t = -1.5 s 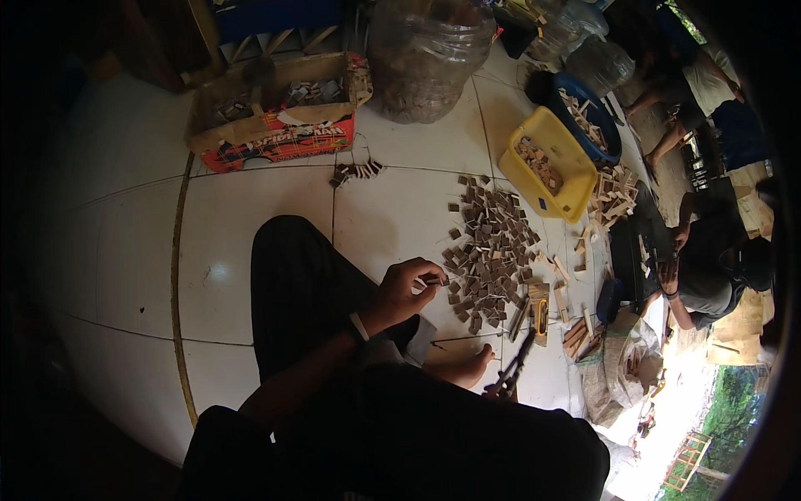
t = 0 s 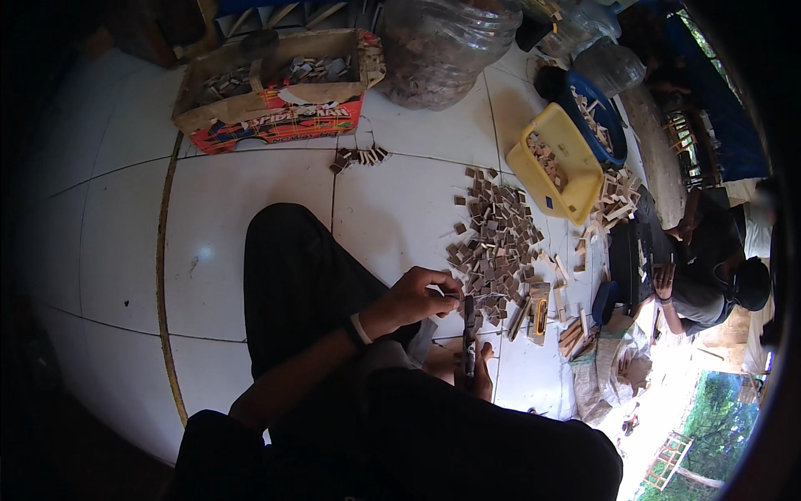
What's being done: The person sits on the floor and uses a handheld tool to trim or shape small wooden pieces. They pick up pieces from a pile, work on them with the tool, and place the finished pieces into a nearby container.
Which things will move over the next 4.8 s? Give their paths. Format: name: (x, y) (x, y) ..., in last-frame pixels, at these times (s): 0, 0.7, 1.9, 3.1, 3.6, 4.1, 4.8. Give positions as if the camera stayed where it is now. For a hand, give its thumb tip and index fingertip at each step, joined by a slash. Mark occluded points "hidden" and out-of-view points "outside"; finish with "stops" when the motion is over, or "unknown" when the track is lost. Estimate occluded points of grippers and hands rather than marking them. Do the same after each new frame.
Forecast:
dark metal pliers: (469, 339) (467, 339) (449, 315) (458, 307) (461, 300) (457, 306) (452, 308)
small brown wooden tile: (442, 292) (438, 292) hidden hidden (429, 263) (429, 253) (432, 255)
left hand: (457, 306)/(460, 301) (456, 304)/(457, 301) (429, 281)/(432, 284) (431, 273)/(432, 277) (442, 270)/(441, 255) (434, 250)/(438, 243) (434, 253)/(440, 247)
right hand: (459, 370)/(474, 338) (460, 367)/(474, 335) (467, 356)/(460, 309) (475, 345)/(468, 301) (455, 341)/(470, 298) (440, 344)/(465, 305) (439, 346)/(461, 303)

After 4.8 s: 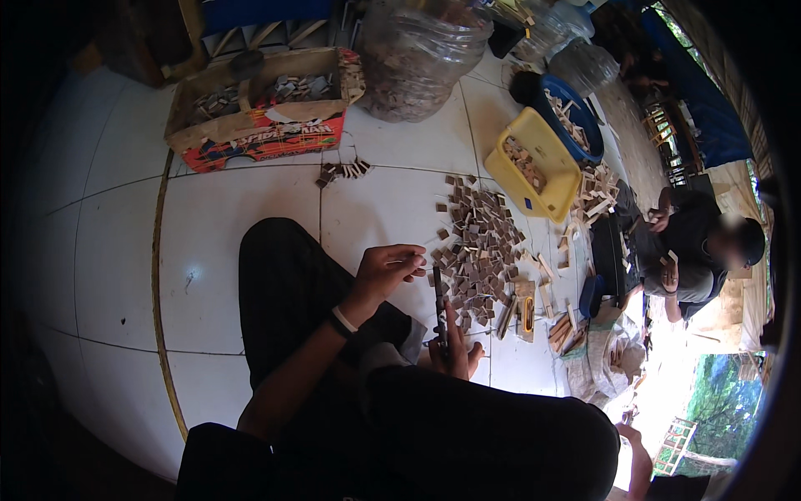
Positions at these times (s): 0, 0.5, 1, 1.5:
left hand: (419, 258)/(424, 253) (426, 263)/(427, 249) (430, 272)/(438, 265) (416, 252)/(422, 244)
right hand: (431, 349)/(449, 306) (426, 352)/(443, 307) (416, 368)/(413, 354) (424, 354)/(439, 324)

